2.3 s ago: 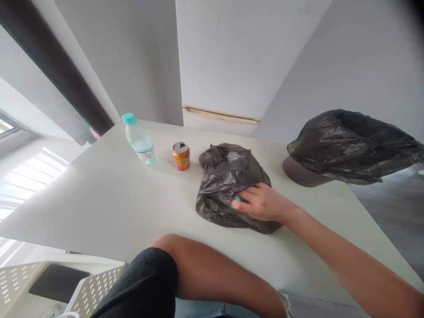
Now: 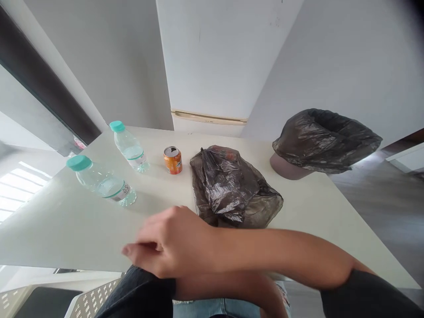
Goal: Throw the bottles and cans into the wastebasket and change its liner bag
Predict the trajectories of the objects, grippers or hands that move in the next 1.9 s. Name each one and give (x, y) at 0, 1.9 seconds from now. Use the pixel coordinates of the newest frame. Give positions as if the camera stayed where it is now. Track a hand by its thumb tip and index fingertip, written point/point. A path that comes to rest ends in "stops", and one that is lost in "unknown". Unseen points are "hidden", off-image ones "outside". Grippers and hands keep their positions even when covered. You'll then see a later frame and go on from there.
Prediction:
right hand: (121, 258)/(153, 260) (232, 167)/(230, 157)

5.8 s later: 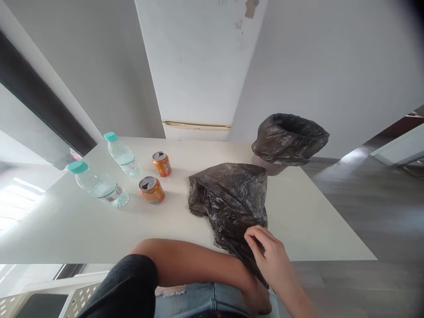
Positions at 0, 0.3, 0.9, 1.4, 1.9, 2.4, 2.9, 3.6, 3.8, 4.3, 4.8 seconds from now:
loose black plastic bag: (233, 203) (232, 201) (252, 208) (237, 225) (238, 242) (225, 257) (219, 226) (219, 221) (217, 220) (215, 217) (212, 217)
left hand: (287, 293)/(281, 299) outside (198, 203)/(197, 202) (163, 219)/(166, 211) (215, 233)/(216, 217) (196, 231)/(203, 212) (219, 190)/(217, 177) (212, 181)/(205, 172) (203, 181)/(197, 171) (203, 195)/(198, 188) (183, 273)/(197, 254)
right hand: (248, 234)/(245, 242) (241, 246)/(240, 238) (305, 233)/(295, 229) (317, 296)/(310, 292) (255, 208)/(244, 199) (280, 227)/(273, 224) (231, 198)/(231, 186) (226, 178)/(223, 171) (229, 177)/(227, 170) stops

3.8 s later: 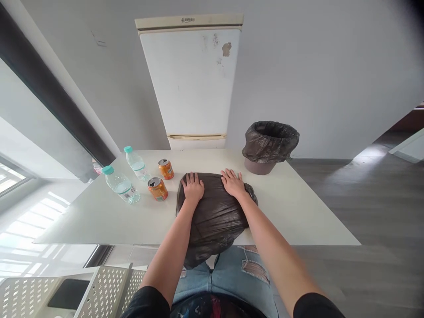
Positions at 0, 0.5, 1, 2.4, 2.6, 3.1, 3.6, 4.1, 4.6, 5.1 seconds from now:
loose black plastic bag: (214, 215) (211, 211) (208, 210) (212, 207) (213, 209) (215, 205) (216, 204) (217, 205) (211, 206) (215, 206)
left hand: (200, 181)/(196, 173) (198, 190)/(195, 185) (182, 253)/(194, 237) (186, 197)/(184, 193) (192, 203)/(189, 194) (211, 216)/(208, 198) (207, 213)/(206, 196) (205, 212)/(202, 195) (226, 204)/(225, 187) (212, 196)/(210, 183)
right hand: (223, 176)/(222, 171) (223, 176)/(222, 171) (223, 177)/(222, 171) (235, 190)/(241, 199) (235, 192)/(240, 200) (230, 195)/(228, 191) (223, 205)/(222, 192) (240, 201)/(237, 190) stops

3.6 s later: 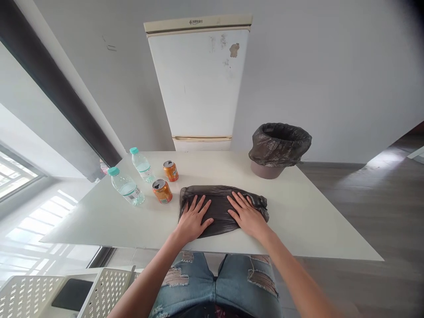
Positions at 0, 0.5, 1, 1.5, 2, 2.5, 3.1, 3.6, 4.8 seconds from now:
loose black plastic bag: (221, 209) (221, 210) (215, 211) (220, 211) (218, 210) (216, 211) (224, 217) (225, 223) (231, 233)
left hand: (211, 219)/(211, 201) (209, 217)/(207, 200) (232, 210)/(230, 192) (217, 200)/(215, 187) (197, 198)/(195, 187) (189, 192)/(192, 190) (186, 216)/(194, 217) (189, 229)/(191, 231) (221, 228)/(226, 211)
right hand: (228, 210)/(227, 197) (246, 206)/(243, 195) (245, 206)/(242, 194) (245, 206)/(242, 194) (245, 206)/(242, 194) (251, 201)/(251, 195) (261, 205)/(262, 204) (268, 220)/(255, 206) (226, 224)/(225, 208)

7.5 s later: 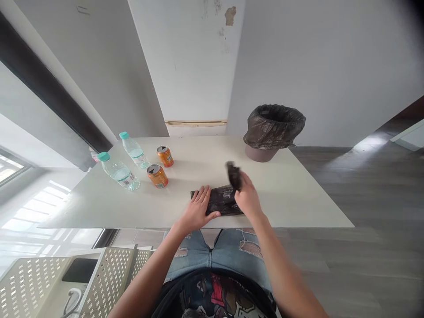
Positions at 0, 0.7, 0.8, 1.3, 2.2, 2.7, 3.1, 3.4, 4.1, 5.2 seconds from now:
loose black plastic bag: (222, 197) (217, 203) (217, 201) (216, 200) (217, 201) (220, 202) (216, 202) (215, 207) (218, 194) (215, 205)
left hand: (219, 210)/(212, 187) (214, 203)/(214, 186) (214, 203)/(214, 188) (213, 202)/(212, 188) (218, 207)/(217, 190) (212, 204)/(215, 195) (216, 221)/(216, 208) (213, 225)/(212, 210) (200, 213)/(208, 198) (202, 214)/(205, 197)
right hand: (239, 187)/(234, 169) (219, 199)/(213, 185) (219, 198)/(213, 185) (218, 199)/(214, 187) (222, 196)/(218, 181) (242, 206)/(244, 202) (237, 208)/(240, 203) (240, 208)/(245, 201) (235, 210)/(229, 203) (223, 212)/(204, 201)

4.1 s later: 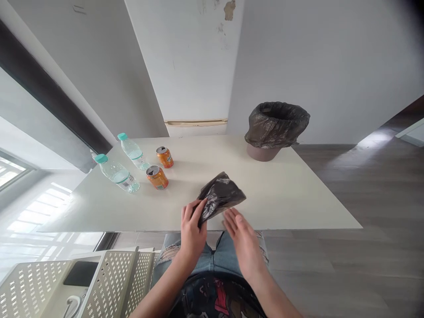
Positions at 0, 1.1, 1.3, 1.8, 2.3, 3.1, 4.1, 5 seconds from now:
loose black plastic bag: (219, 196) (216, 207) (217, 207) (217, 208) (213, 209) (212, 209) (215, 208) (212, 204)
left hand: (202, 216)/(209, 201) (203, 217)/(206, 199) (208, 216)/(212, 199) (211, 209)/(215, 201) (209, 217)/(209, 199) (208, 216)/(208, 198) (205, 213)/(206, 205) (198, 209)/(208, 203)
right hand: (237, 214)/(232, 206) (225, 214)/(206, 204) (222, 219)/(205, 206) (224, 206)/(211, 201) (213, 214)/(204, 198) (213, 214)/(206, 197) (226, 210)/(216, 199) (225, 209)/(217, 209)

